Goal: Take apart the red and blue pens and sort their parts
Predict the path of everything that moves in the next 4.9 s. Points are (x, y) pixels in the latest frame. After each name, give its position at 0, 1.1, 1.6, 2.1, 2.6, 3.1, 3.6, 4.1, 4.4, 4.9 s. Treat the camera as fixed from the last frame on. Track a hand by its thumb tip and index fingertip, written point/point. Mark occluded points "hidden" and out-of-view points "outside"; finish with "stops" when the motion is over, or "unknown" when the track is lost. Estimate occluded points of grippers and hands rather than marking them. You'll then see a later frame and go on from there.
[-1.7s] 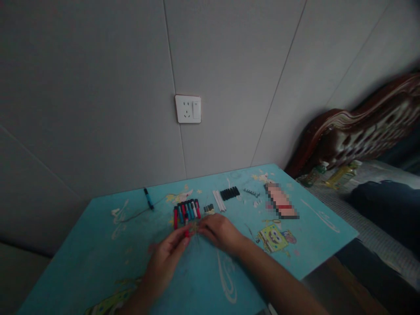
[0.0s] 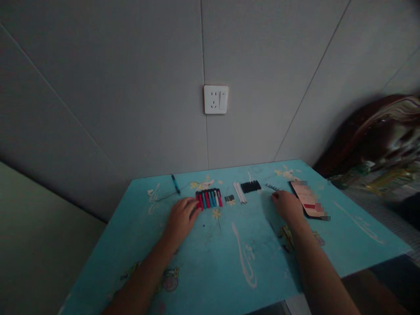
blue pen barrel: (175, 182) (180, 186) (209, 221) (209, 222) (208, 219) stops
black pen grip: (178, 190) (186, 173) (222, 219) (222, 216) (220, 214) stops
silver pen tip: hidden (188, 167) (199, 179) (213, 193) (228, 210) (226, 212) (226, 210) (262, 183) (291, 181) (285, 190)
left hand: (198, 209)/(199, 203) (183, 191)/(178, 192) (203, 224)/(205, 220) (205, 226)/(208, 222) (202, 225)/(204, 220) stops
right hand: (274, 197)/(275, 198) (246, 196)/(246, 201) (228, 216)/(230, 225) (228, 216)/(227, 215) (229, 214)/(229, 220) (227, 214)/(226, 212) (229, 212)/(226, 210) (264, 188)/(260, 184) (292, 183)/(290, 181) (287, 193)/(287, 190)

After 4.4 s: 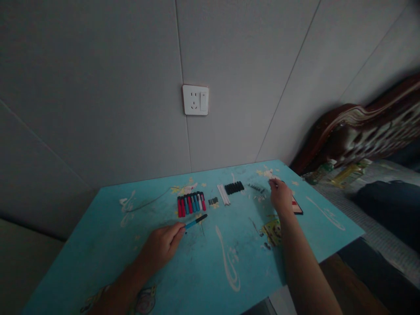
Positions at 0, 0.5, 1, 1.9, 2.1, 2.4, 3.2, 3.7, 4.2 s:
blue pen barrel: (188, 226) (188, 225) (188, 225) (194, 235) (193, 232) (193, 231) (192, 236) (193, 238) (195, 226)
silver pen tip: (271, 180) (266, 189) (264, 191) hidden hidden hidden hidden hidden hidden
left hand: (182, 232)/(185, 229) (182, 232)/(185, 228) (181, 232)/(185, 228) (187, 239)/(193, 233) (190, 239)/(191, 233) (190, 238)/(189, 242) (184, 241)/(186, 237) (190, 243)/(187, 254) (188, 233)/(192, 227)
right hand: (272, 182)/(270, 180) (267, 192)/(268, 189) (268, 192)/(267, 185) (203, 235)/(201, 233) (202, 232)/(205, 231) (201, 232)/(205, 230) (204, 234)/(202, 234) (203, 234)/(208, 234) (202, 228)/(206, 229)

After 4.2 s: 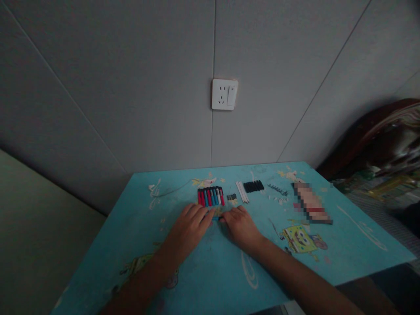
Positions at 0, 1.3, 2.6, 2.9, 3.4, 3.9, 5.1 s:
blue pen barrel: (215, 219) (209, 228) (209, 221) hidden hidden hidden (217, 252)
black pen grip: hidden (218, 225) (214, 220) (214, 221) (222, 211) (227, 210) hidden
left hand: (209, 224)/(212, 219) (209, 231)/(205, 232) (208, 227)/(213, 219) (208, 227)/(212, 220) (202, 224)/(211, 214) (202, 224)/(211, 215) (217, 242)/(218, 229)
right hand: (221, 221)/(225, 223) (217, 233)/(216, 222) (220, 225)/(217, 221) (221, 223)/(215, 221) (229, 213)/(225, 210) (228, 214)/(225, 210) (243, 197)/(242, 197)

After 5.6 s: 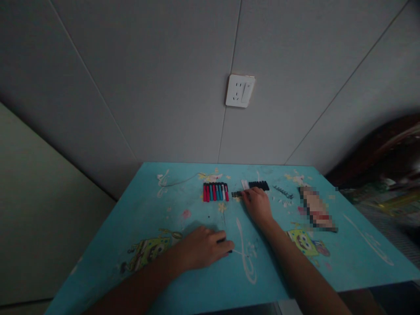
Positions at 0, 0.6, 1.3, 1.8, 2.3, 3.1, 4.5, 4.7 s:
blue pen barrel: (221, 237) (222, 228) (211, 225) (211, 222) hidden hidden hidden hidden
black pen grip: hidden hidden (223, 220) (223, 222) (274, 182) (278, 185) hidden hidden
white pen refill: hidden hidden (221, 213) (219, 214) (223, 223) (230, 229) (221, 215) (224, 212)
left hand: (227, 253)/(229, 247) (221, 232)/(223, 226) (219, 226)/(219, 217) (218, 227)/(218, 218) (215, 230)/(222, 222) (218, 234)/(229, 228) (210, 220)/(219, 214) (214, 220)/(222, 213)
right hand: (244, 193)/(245, 194) (239, 203)/(235, 201) (228, 217)/(225, 215) (227, 222)/(223, 214) (272, 186)/(272, 178) (275, 185)/(275, 182) (229, 219)/(225, 212) (233, 214)/(231, 212)

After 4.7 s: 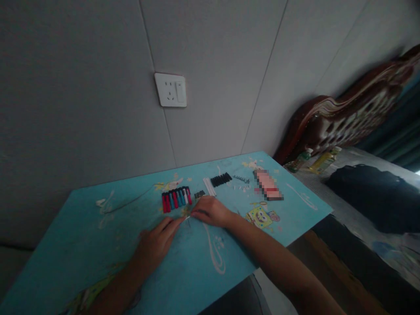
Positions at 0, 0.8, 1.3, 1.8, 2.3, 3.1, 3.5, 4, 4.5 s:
blue pen barrel: hidden hidden hidden (168, 227) (168, 227) (168, 227) (168, 223) (172, 213) (173, 218)
white pen refill: (186, 218) (185, 205) (205, 184) hidden hidden hidden hidden hidden hidden
left hand: (176, 229)/(185, 219) (171, 225)/(178, 216) (178, 231)/(183, 225) (205, 245)/(212, 213) unknown
right hand: (194, 217)/(193, 215) (203, 199)/(203, 200) (210, 188)/(210, 181) unknown

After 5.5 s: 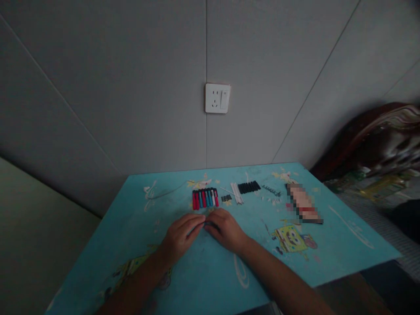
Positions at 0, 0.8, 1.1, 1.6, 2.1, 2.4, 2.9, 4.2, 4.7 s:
blue pen barrel: (207, 222) (202, 222) (192, 214) (185, 202) (185, 203) (185, 199) (186, 198) (190, 195) (191, 194)
left hand: (200, 227)/(206, 219) (204, 226)/(208, 209) (195, 216)/(197, 201) (188, 202)/(189, 201) (185, 208)/(188, 201) (186, 202)/(189, 195) (190, 207)/(192, 200) (193, 209)/(198, 203) (193, 212)/(196, 201)
right hand: (207, 228)/(203, 222) (205, 229)/(210, 230) (205, 229)/(204, 229) (206, 229)/(205, 231) (207, 230)/(207, 233) (207, 230)/(207, 233) (208, 230)/(208, 233) (239, 198)/(239, 198) (240, 197)/(240, 198)

